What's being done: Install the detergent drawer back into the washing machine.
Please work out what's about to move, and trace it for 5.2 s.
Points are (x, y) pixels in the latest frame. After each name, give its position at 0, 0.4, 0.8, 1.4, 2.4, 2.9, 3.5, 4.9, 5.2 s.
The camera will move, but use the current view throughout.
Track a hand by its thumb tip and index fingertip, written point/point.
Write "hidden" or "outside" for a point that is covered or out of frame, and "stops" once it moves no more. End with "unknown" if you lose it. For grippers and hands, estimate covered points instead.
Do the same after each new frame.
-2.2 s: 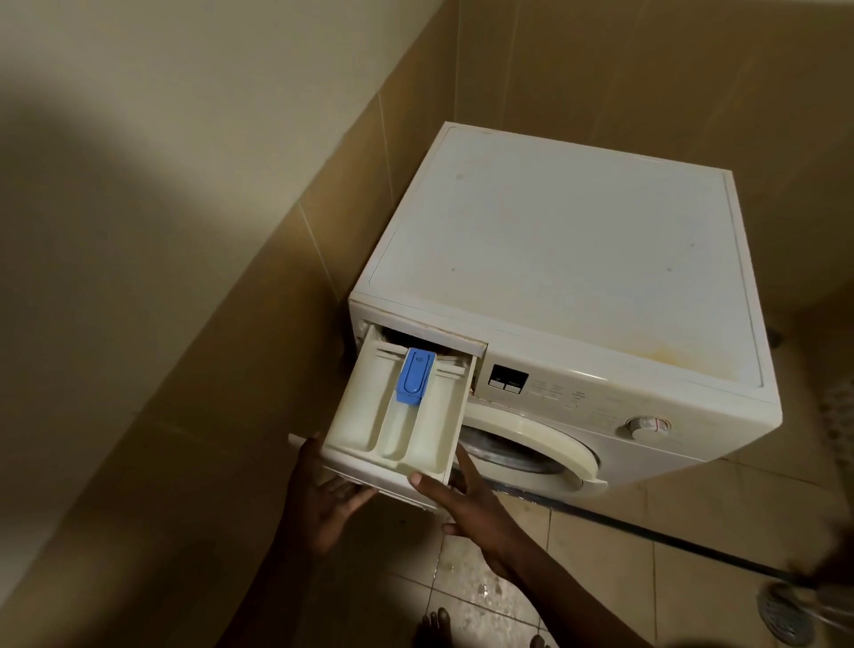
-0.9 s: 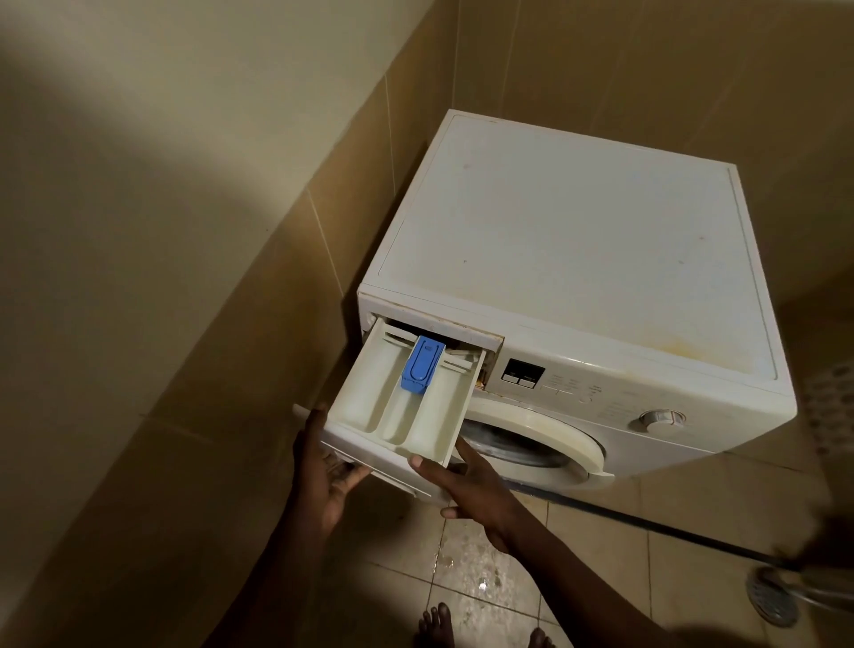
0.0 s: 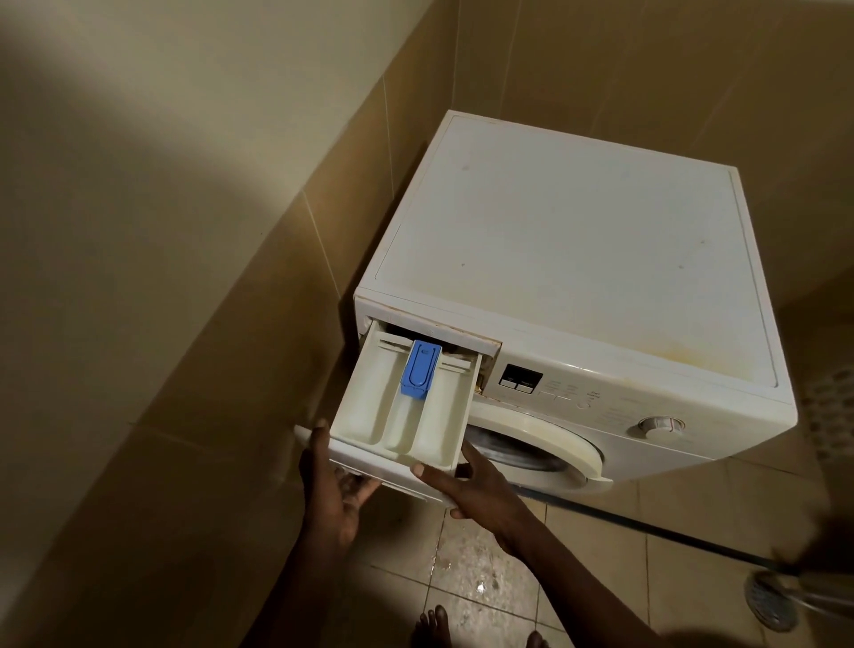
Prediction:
white detergent drawer: (403, 412) (402, 400) (410, 389) (410, 378) (418, 353) (423, 347) (426, 346) (405, 402) (403, 400)
left hand: (332, 425)/(334, 429) (336, 400)/(334, 403) (352, 368)/(344, 383) (395, 368)/(381, 382) (424, 309)/(406, 333) (406, 319)/(407, 342) (436, 311)/(428, 329) (381, 421)/(391, 416) (370, 420)/(388, 420)
right hand: (414, 468)/(441, 428) (413, 458)/(445, 415) (433, 428)/(504, 357) (438, 411)/(477, 307) (457, 352)/(480, 304) (456, 325)/(482, 299) (493, 325)/(519, 295) (541, 291)/(526, 305) (542, 292)/(525, 304)

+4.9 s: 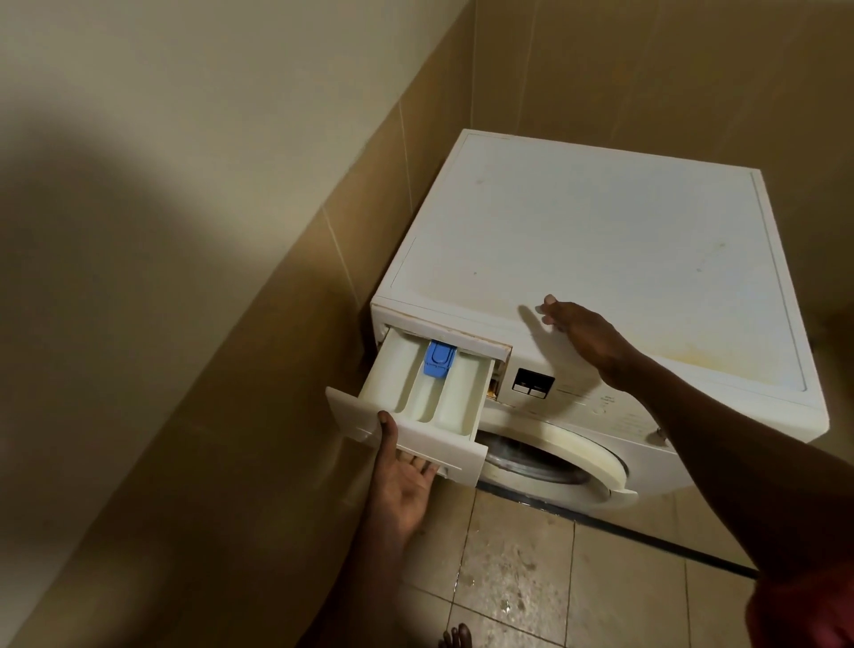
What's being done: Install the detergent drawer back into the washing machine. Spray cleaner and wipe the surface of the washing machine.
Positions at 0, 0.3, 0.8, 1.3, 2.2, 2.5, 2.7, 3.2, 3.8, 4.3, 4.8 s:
white detergent drawer: (419, 405) (418, 403) (422, 387) (433, 367) (439, 357) stops
left hand: (394, 421)/(406, 419) (384, 421)/(403, 424) (392, 384)/(410, 390) (413, 345)/(427, 356) (419, 330)/(423, 354) (480, 363)/(499, 381) (548, 379)/(559, 395) (795, 530)/(783, 530) outside outside outside
right hand: (548, 295)/(536, 310) (550, 295)/(536, 308) (551, 296)/(536, 310) (552, 294)/(537, 307) (546, 341)/(541, 329) (596, 407)/(586, 374) (657, 449)/(655, 413) outside outside outside outside

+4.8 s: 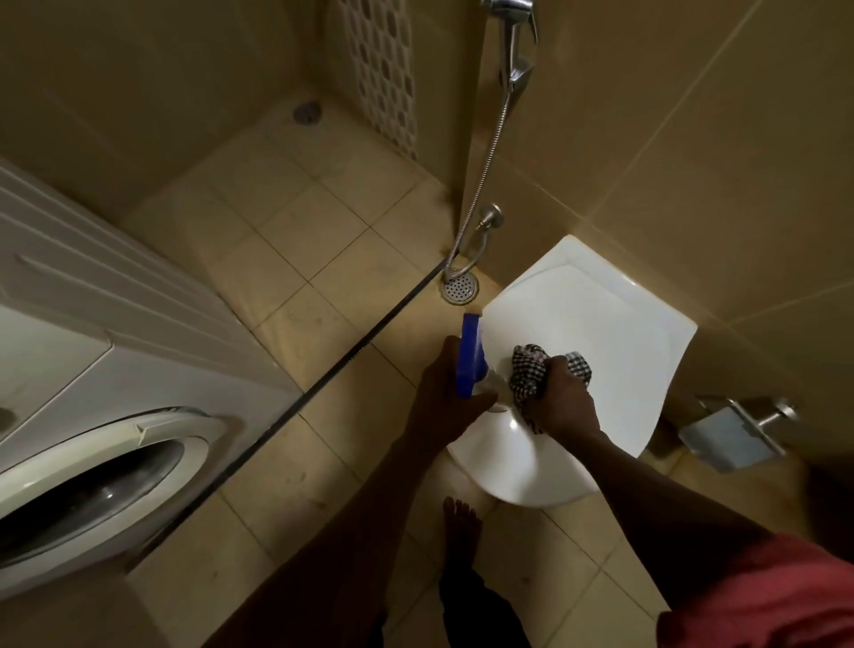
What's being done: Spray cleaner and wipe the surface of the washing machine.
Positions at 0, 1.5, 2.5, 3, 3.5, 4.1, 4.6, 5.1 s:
spray bottle with blue nozzle: (471, 381) outside outside outside outside outside outside outside
black and white checkered cloth: (540, 373) (48, 383) outside outside outside outside outside outside
left hand: (503, 391)/(474, 364) outside outside outside outside outside outside outside
right hand: (524, 385)/(545, 370) outside outside outside outside outside outside outside

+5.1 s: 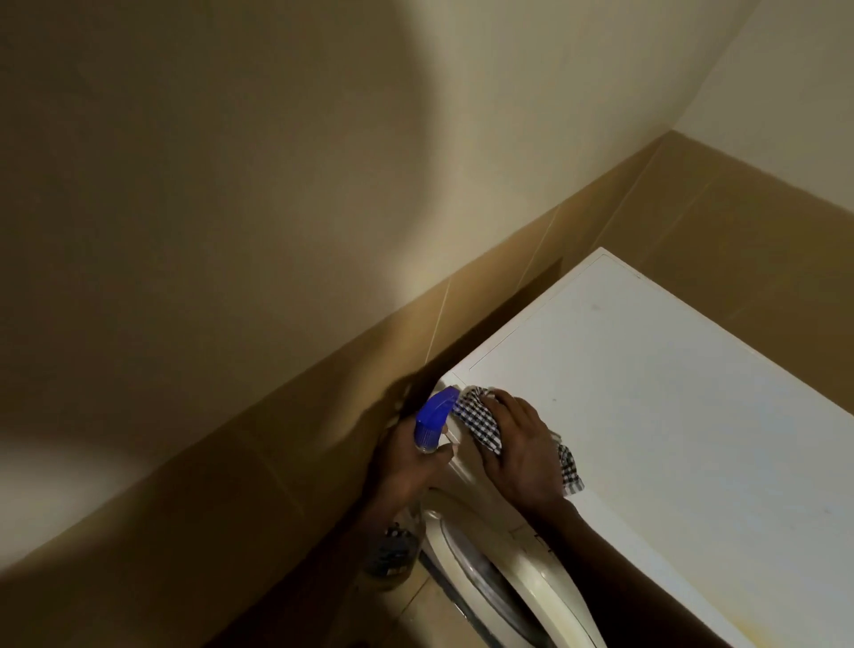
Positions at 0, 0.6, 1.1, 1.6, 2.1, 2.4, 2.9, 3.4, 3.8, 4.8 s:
spray bottle with blue nozzle: (404, 508) (387, 491) (412, 527) (452, 549) (481, 580) (448, 538) (425, 505) (403, 486) (390, 465) (470, 562)
black and white checkered cloth: (500, 430) (493, 435) (721, 553) outside outside (626, 557) (579, 515) (540, 482) (498, 448) outside
left hand: (455, 447)/(433, 425) (443, 439)/(421, 422) (476, 480)/(460, 453) (537, 531)/(519, 509) (564, 579)/(555, 533) (511, 527)/(508, 485) (489, 486)/(481, 451) (454, 460)/(438, 439) (437, 438)/(429, 418) (541, 556)/(542, 531)
right hand: (476, 434)/(487, 400) (473, 442)/(476, 405) (730, 516)/(737, 512) (751, 645)/(761, 646) (708, 645)/(762, 634) (587, 520)/(627, 519) (555, 493)/(581, 481) (515, 460)/(538, 444) (475, 434)/(492, 412) outside

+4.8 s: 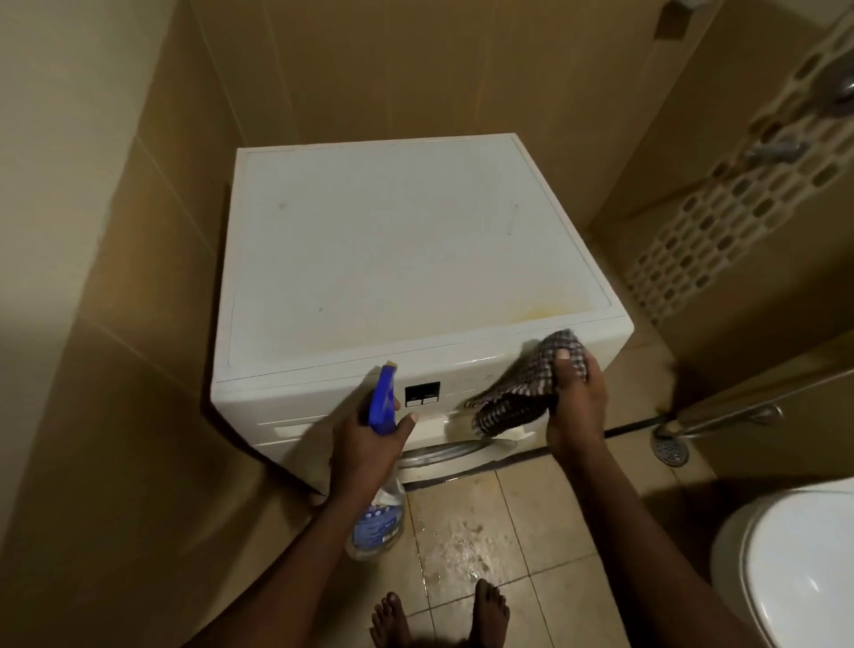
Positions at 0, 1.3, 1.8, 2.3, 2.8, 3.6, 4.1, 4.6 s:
spray bottle with blue nozzle: (379, 484) (493, 445) (566, 425) (536, 441) (477, 453) (409, 487) (359, 506) (336, 553)
black and white checkered cloth: (531, 383) (700, 375) (724, 381) (624, 309) (597, 325) (510, 356) (490, 350) (444, 365)
left hand: (414, 419)/(398, 404) (537, 389)/(519, 382) (623, 367)/(599, 365) (574, 393)/(558, 376) (507, 403)/(498, 394) (435, 426)/(428, 415) (382, 439)/(373, 431) (358, 475)/(347, 474)
right hand: (560, 357)/(560, 341) (695, 364)/(682, 351) (711, 375)/(711, 363) (619, 322)/(629, 304) (596, 338)/(593, 306) (488, 370)/(492, 336) (480, 367)/(472, 331) (381, 392)/(416, 358)

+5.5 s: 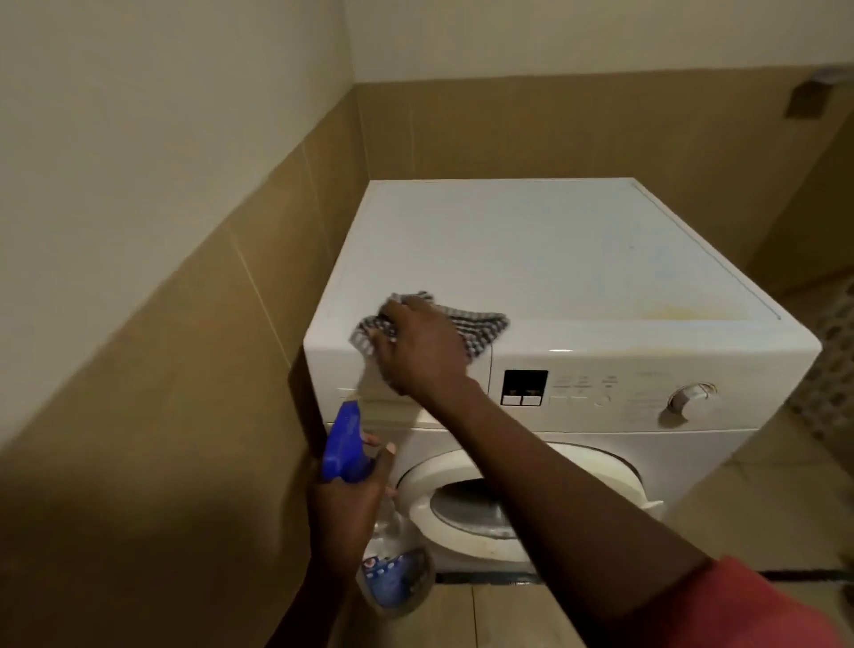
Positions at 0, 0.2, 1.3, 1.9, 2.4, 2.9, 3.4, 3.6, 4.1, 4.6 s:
spray bottle with blue nozzle: (380, 528) (373, 531) (417, 529) (345, 524) (348, 516) (348, 517) (340, 519) (336, 516) (347, 513) (348, 524)
black and white checkered cloth: (430, 327) (466, 335) (579, 385) (455, 381) (391, 399) (439, 394) (371, 383) (352, 372) (393, 366) (379, 417)
left hand: (385, 448)/(379, 459) (391, 450)/(383, 452) (455, 492)/(437, 486) (368, 463)/(357, 459) (367, 456)/(356, 453) (367, 454)/(357, 451) (339, 453)/(336, 460) (336, 453)/(335, 457) (370, 452)/(359, 448) (359, 461)/(350, 464)
right hand: (375, 330)/(386, 322) (426, 317)/(429, 305) (536, 363)/(552, 343) (427, 403)/(410, 390) (370, 428)/(351, 412) (418, 417)/(399, 379) (352, 412)/(325, 388) (335, 401)/(305, 378) (363, 371)/(347, 342) (364, 448)/(348, 437)

